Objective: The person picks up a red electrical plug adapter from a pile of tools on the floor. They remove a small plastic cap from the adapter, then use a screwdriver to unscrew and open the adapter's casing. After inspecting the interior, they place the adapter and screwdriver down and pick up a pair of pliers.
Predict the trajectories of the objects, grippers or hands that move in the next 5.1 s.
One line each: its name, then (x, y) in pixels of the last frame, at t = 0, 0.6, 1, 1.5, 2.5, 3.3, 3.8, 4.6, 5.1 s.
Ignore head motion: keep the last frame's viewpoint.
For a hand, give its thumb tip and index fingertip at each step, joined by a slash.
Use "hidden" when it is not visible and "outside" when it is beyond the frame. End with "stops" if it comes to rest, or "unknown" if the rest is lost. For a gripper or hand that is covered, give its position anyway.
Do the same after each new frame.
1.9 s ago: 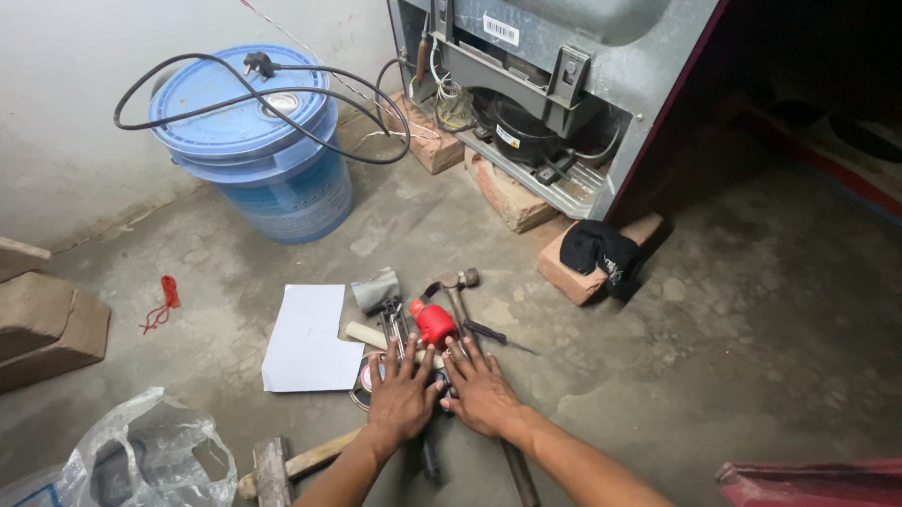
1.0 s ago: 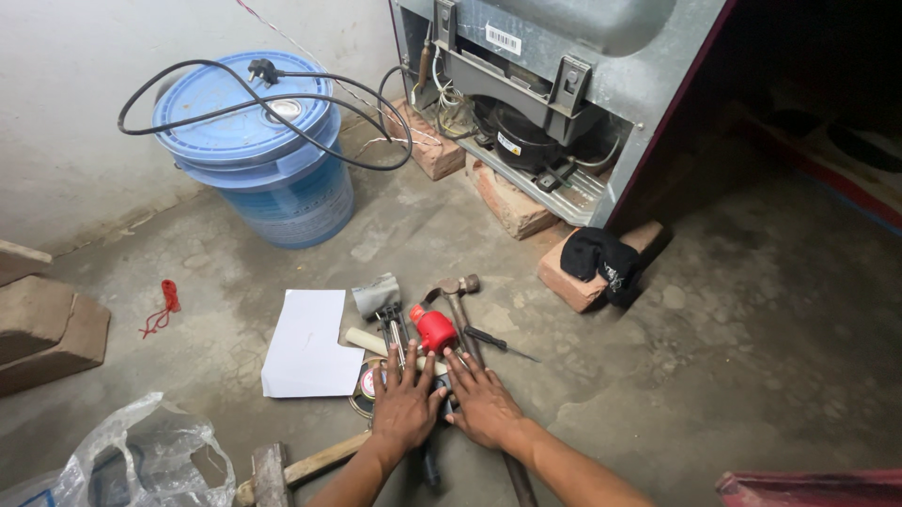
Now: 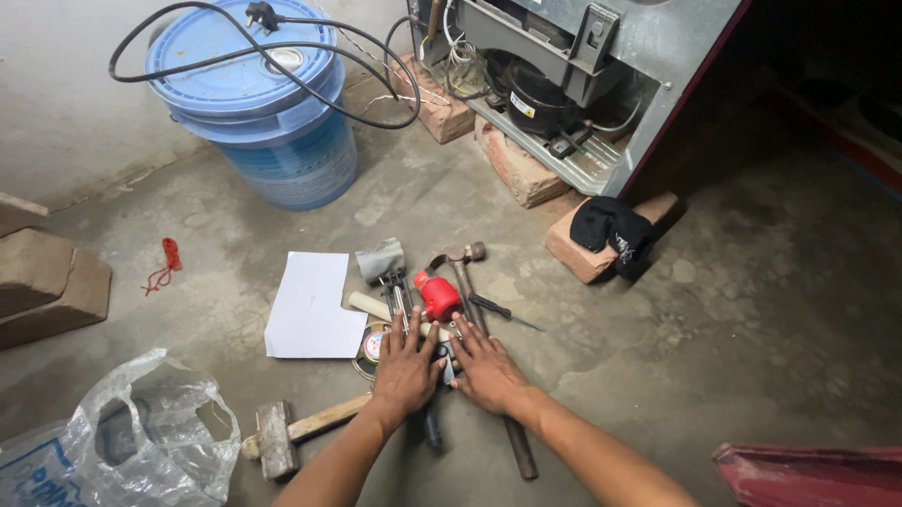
small bundle of white wire: hidden hidden hidden hidden (455, 330) (424, 313) (395, 319) (409, 303) (409, 303)
metal hose clamp: hidden hidden hidden hidden (462, 353) (470, 375) (474, 389) stops
off-white plastic pipe: (386, 311) (386, 311) (386, 311) (416, 327) (399, 312) stops
left hand: (444, 361)/(435, 321) (434, 360)/(430, 337) (412, 353)/(423, 332) (405, 324)/(414, 310) (438, 334)/(437, 322) (415, 329)/(410, 328) (392, 333)/(385, 319) (403, 333)/(386, 304) (412, 353)/(392, 302)
right hand: (453, 383)/(451, 332) (471, 352)/(459, 341) (467, 340)/(463, 319) (459, 349)/(455, 324) (473, 327)/(471, 314) (471, 351)/(467, 333) (474, 340)/(468, 327) (462, 343)/(455, 327) (477, 339)/(475, 313)

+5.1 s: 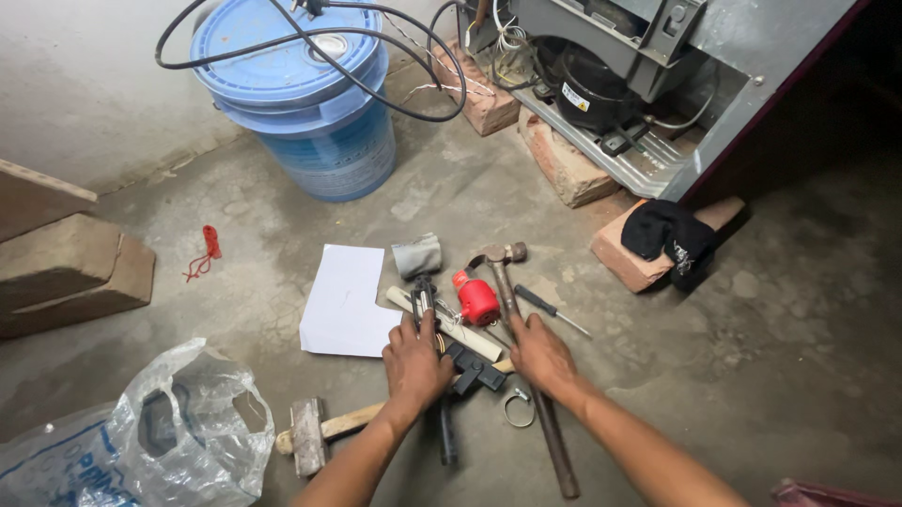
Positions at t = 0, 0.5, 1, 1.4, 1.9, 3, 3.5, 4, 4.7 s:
red plug-in device with clear bottle: (476, 299) (476, 299) (476, 299) (476, 299) (476, 299) (503, 322) (506, 330) (542, 324) (549, 321)
left hand: (445, 360)/(426, 306) (433, 362)/(427, 313) (464, 356)/(466, 356) (435, 364)/(436, 355) (435, 347)/(429, 339) (463, 373)/(464, 366) (464, 379)/(469, 373) (480, 356)/(483, 349) (498, 339)/(499, 336)
right hand: (514, 349)/(513, 320) (538, 328)/(531, 329) (500, 338)/(498, 326) (489, 396)/(482, 380) (488, 334)/(490, 306) (497, 350)/(502, 308) (499, 344)/(505, 309) (547, 311)/(544, 309) (556, 308)/(547, 307)

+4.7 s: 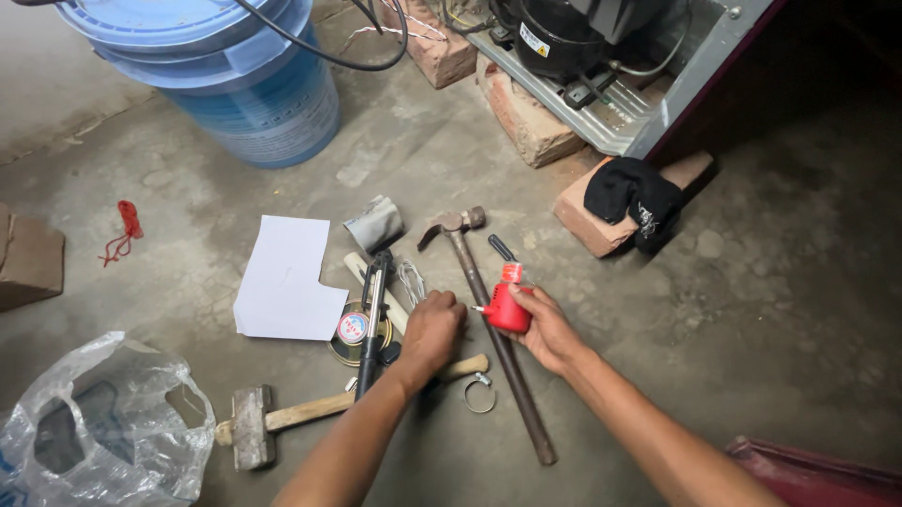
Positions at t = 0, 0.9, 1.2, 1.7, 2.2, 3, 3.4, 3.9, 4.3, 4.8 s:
small brass screw: hidden hidden hidden hidden hidden hidden hidden (478, 282) (507, 304) (498, 305)
left hand: (458, 323)/(458, 320) (428, 314)/(429, 307) (434, 304)/(445, 295) (447, 319)/(447, 316) (477, 377)/(483, 361) (468, 335)/(468, 332) (455, 331)/(461, 328) (469, 294)/(476, 277) (504, 311)/(501, 302) (489, 314)/(494, 303)
right hand: (517, 288)/(508, 286) (542, 277)/(518, 283) (536, 279)/(514, 283) (533, 283)/(512, 287) (533, 286)/(514, 289) (532, 289)/(514, 291) (536, 287)/(515, 291) (543, 287)/(509, 285) (547, 279)/(513, 275) (542, 279)/(514, 277)

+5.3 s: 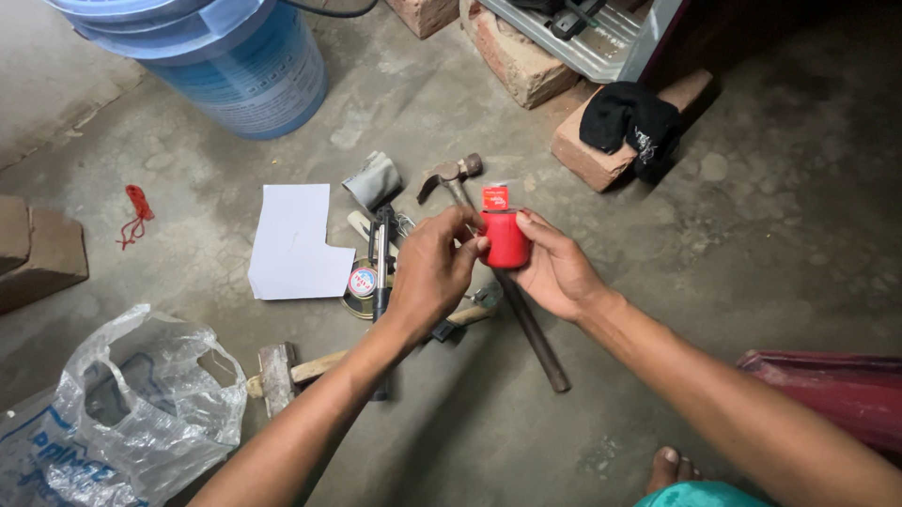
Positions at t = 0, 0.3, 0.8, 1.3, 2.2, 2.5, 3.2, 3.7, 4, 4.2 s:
small brass screw: (478, 237) (488, 244) (489, 244) (491, 245) (471, 238) (481, 247) (479, 232) (489, 237) (495, 253) (488, 245)
left hand: (484, 239)/(476, 226) (489, 252)/(486, 234) (491, 248)/(478, 243) (493, 253)/(483, 243) (472, 243)/(464, 236) (484, 251)/(477, 239) (472, 240)/(462, 229) (485, 250)/(471, 239) (494, 264)/(480, 254) (491, 259)/(476, 251)
right hand: (523, 216)/(499, 211) (523, 220)/(495, 214) (518, 217)/(499, 210) (523, 216)/(497, 211) (507, 247)/(493, 211) (501, 244)/(499, 202) (505, 232)/(505, 193) (507, 231)/(504, 193) stops

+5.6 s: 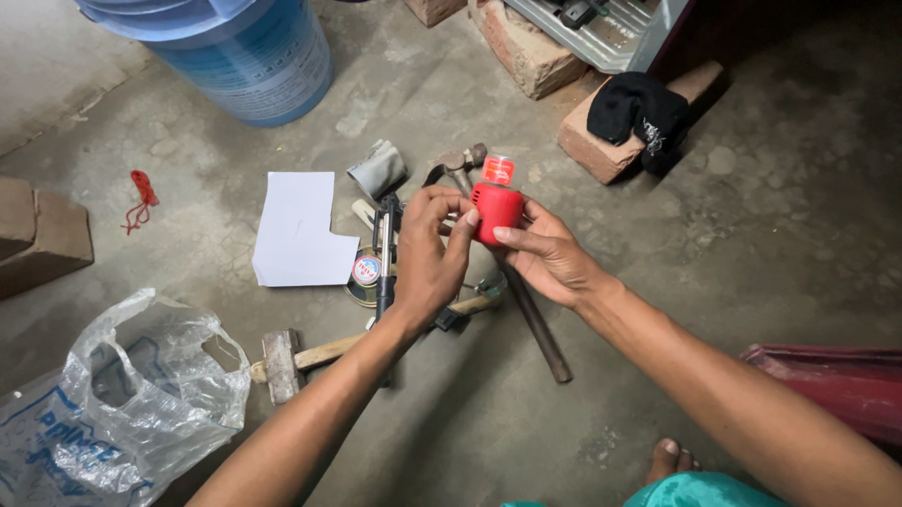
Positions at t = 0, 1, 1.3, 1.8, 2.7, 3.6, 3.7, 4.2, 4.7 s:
red plug-in device with clear bottle: (496, 207) (503, 206) (509, 205) (502, 209) (503, 202) (503, 199) (496, 202) (473, 228) (484, 224)
left hand: (473, 215)/(469, 211) (480, 222)/(472, 215) (481, 227)/(475, 219) (472, 220)/(471, 209) (462, 218)/(463, 214) (467, 218)/(468, 211) (462, 217)/(466, 213) (449, 218)/(455, 213) (441, 195)/(446, 210)
right hand: (500, 232)/(491, 192) (509, 232)/(504, 191) (514, 225)/(506, 185) (504, 231)/(499, 190) (513, 231)/(493, 185) (499, 227)/(509, 178) (482, 236)/(500, 181) (495, 218)/(470, 190) (502, 244)/(474, 189)

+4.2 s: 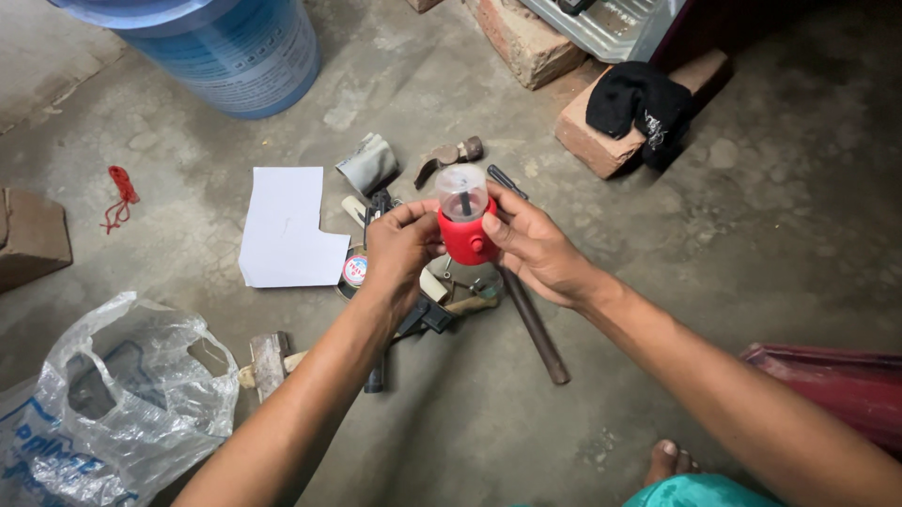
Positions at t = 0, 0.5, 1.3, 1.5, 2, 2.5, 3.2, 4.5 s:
red plug-in device with clear bottle: (467, 225) (478, 222) (509, 190) (506, 190) (501, 205) (499, 198) (489, 194) (506, 198)
left hand: (441, 214)/(447, 208) (432, 191)/(438, 206) (474, 210)/(471, 208) (469, 210)/(469, 203) (461, 211)/(464, 223) (461, 202)/(465, 220) (451, 193)/(455, 237) (475, 216)/(469, 213)
right hand: (489, 216)/(462, 185) (497, 243)/(466, 185) (544, 183)/(494, 184) (547, 188)/(503, 186) (540, 209)/(489, 176) (537, 196)/(489, 166) (531, 187)/(486, 159) (504, 213)/(500, 172)

